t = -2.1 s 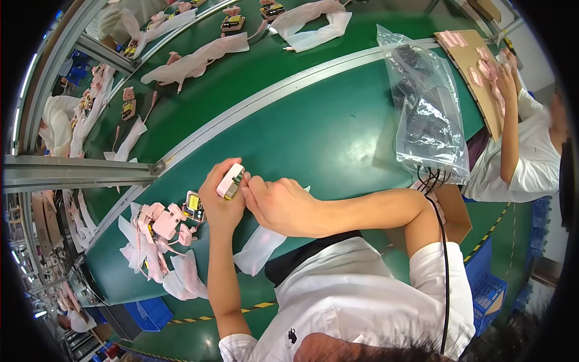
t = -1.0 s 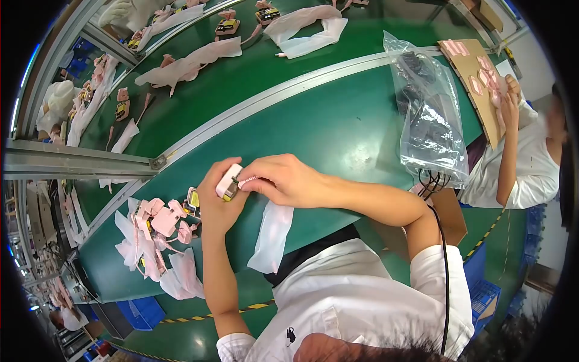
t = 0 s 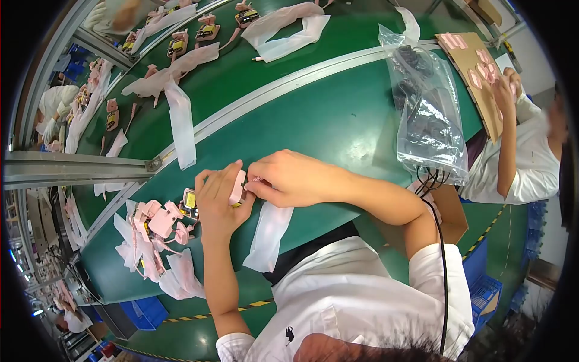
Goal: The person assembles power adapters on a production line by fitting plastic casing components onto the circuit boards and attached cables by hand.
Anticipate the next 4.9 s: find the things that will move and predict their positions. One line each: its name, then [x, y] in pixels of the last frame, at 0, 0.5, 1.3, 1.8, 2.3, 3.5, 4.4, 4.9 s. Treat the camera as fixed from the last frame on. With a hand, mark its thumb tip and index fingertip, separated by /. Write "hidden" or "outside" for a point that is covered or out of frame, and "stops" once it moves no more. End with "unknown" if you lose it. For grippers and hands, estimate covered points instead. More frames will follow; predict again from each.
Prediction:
pink power adapter with sleeved cable: [238, 188] [238, 188] [246, 190] [247, 192] [247, 188] [209, 173] outside outside
left hand: [246, 187]/[240, 162] [245, 186]/[240, 162] [257, 190]/[248, 167] [258, 192]/[252, 168] [254, 189]/[245, 166] [258, 186]/[231, 155] [269, 194]/[265, 187] [273, 190]/[271, 181]
right hand: [256, 188]/[262, 184] [252, 185]/[262, 188] [252, 186]/[268, 201] [255, 189]/[272, 195] [250, 182]/[267, 192] [248, 159]/[255, 172] [298, 8]/[304, 0] [158, 108]/[133, 93]

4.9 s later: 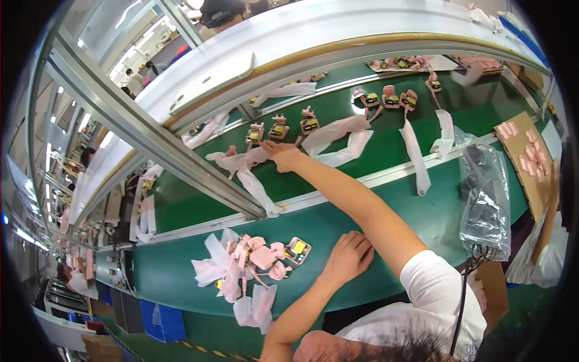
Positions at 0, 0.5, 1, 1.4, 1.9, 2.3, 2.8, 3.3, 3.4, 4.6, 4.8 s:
bunch of pink adapters with sleeved cables: [279, 130] [283, 148] [327, 142] [330, 186] [275, 251] [275, 256] [276, 243] stops
pink power adapter with sleeved cable: [391, 99] [391, 99] [391, 99] [391, 99] [391, 99] [391, 99] [391, 99] [391, 99] [391, 99] [339, 219] [341, 220]
left hand: [371, 251]/[372, 243] [369, 250]/[370, 244] [367, 250]/[367, 246] [367, 250]/[367, 246] [366, 250]/[367, 245] [367, 252]/[368, 241] [368, 250]/[369, 246] [363, 244]/[364, 242] [362, 244]/[363, 241] [338, 230]/[345, 217] [348, 232]/[349, 219]
right hand: [280, 165]/[262, 144] [284, 170]/[280, 159] [301, 103]/[311, 89] [319, 165]/[306, 148] [247, 240]/[231, 230] [238, 259]/[224, 245] [320, 157]/[319, 142] [326, 157]/[316, 136] [322, 162]/[309, 141] [375, 266]/[358, 260] [351, 266]/[333, 264]

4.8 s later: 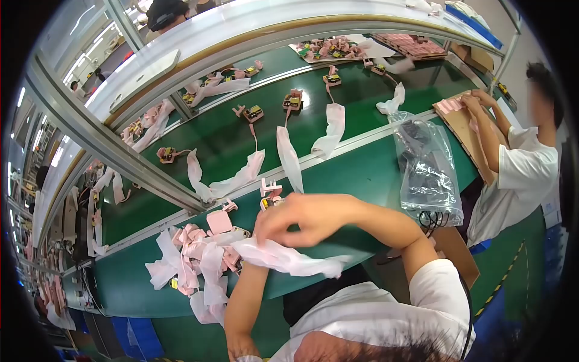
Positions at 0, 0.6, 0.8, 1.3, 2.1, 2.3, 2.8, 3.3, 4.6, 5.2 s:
pink power adapter with sleeved cable: [271, 198] [294, 198] [290, 202] [291, 204] [302, 206] [301, 205] [298, 207] [299, 207] [300, 205] [278, 190]
left hand: [283, 212]/[283, 200] [301, 207]/[296, 189] [297, 206]/[294, 193] [295, 202]/[295, 196] [307, 207]/[303, 203] [304, 204]/[303, 201] [291, 201]/[299, 203] [293, 204]/[300, 204] [302, 205]/[301, 199] [277, 193]/[268, 184]
right hand: [284, 239]/[265, 238] [296, 177]/[304, 188] [293, 184]/[302, 187] [299, 197]/[292, 183] [301, 194]/[295, 191] [303, 188]/[296, 188] [304, 202]/[295, 196] [304, 204]/[295, 198] [303, 194]/[295, 183] [295, 222]/[281, 230]

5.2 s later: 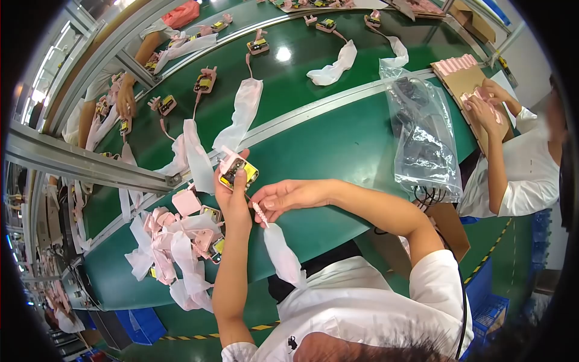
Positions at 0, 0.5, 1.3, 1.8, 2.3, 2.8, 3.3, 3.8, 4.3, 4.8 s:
pink power adapter with sleeved cable: [238, 172] [258, 186] [261, 183] [259, 181] [265, 183] [262, 183] stops
left hand: [242, 168]/[233, 157] [226, 177]/[249, 171] [267, 181]/[265, 167] [273, 183]/[261, 172] [278, 187]/[269, 178] [276, 180]/[269, 177] [272, 180]/[261, 170] [268, 182]/[256, 173] stops
right hand: [265, 205]/[251, 212] [270, 179]/[291, 194] [284, 158]/[282, 155] [280, 180]/[274, 174] [280, 175]/[277, 170] [279, 178]/[278, 174] [275, 179]/[276, 174] [272, 179]/[270, 175] [270, 184]/[266, 178] [273, 181]/[274, 178]

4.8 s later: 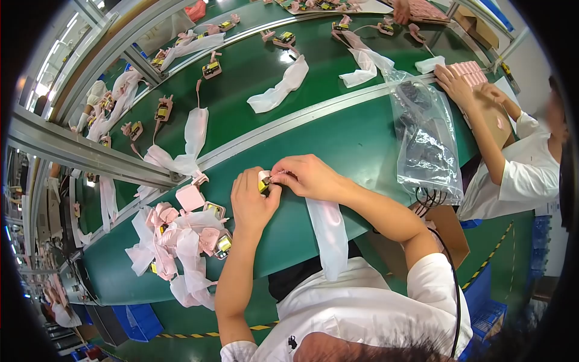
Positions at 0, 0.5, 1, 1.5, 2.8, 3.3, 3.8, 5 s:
pink power adapter with sleeved cable: [264, 182] [269, 181] [270, 185] [270, 186] [269, 176] [271, 171] [260, 163] [266, 176]
left hand: [270, 182]/[263, 174] [277, 181]/[267, 172] [285, 187]/[277, 178] [285, 184]/[276, 176] [268, 182]/[268, 167] [271, 184]/[269, 165] [257, 168]/[253, 163] [261, 180]/[259, 163]
right hand: [277, 179]/[278, 176] [281, 170]/[287, 178] [278, 172]/[293, 187] [279, 176]/[289, 185] [277, 169]/[289, 179] [276, 166]/[286, 183] [271, 191]/[281, 186] [278, 162]/[270, 158]

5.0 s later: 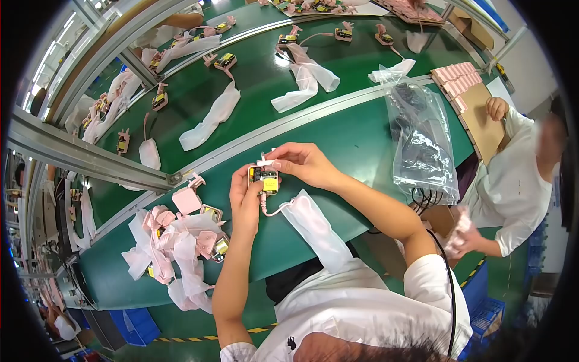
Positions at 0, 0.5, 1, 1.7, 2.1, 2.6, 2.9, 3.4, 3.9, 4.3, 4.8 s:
pink power adapter with sleeved cable: [264, 178] [263, 179] [262, 179] [257, 185] [256, 188] [261, 190] [260, 191] [258, 190] [258, 191] [252, 140] [202, 65]
left hand: [259, 182]/[257, 165] [259, 182]/[254, 163] [257, 182]/[252, 165] [258, 174]/[249, 173] [264, 179]/[244, 175] [243, 171]/[252, 175] [250, 169]/[257, 183] [251, 171]/[253, 185] [260, 178]/[256, 181] [252, 182]/[231, 176] [263, 189]/[254, 190]
right hand: [276, 164]/[268, 159] [276, 163]/[270, 159] [276, 167]/[271, 164] [273, 177]/[270, 173] [272, 180]/[268, 176] [271, 180]/[268, 172] [271, 179]/[270, 165] [270, 184]/[265, 171] [272, 190]/[268, 185] [265, 136]/[264, 130] [205, 63]/[213, 65]

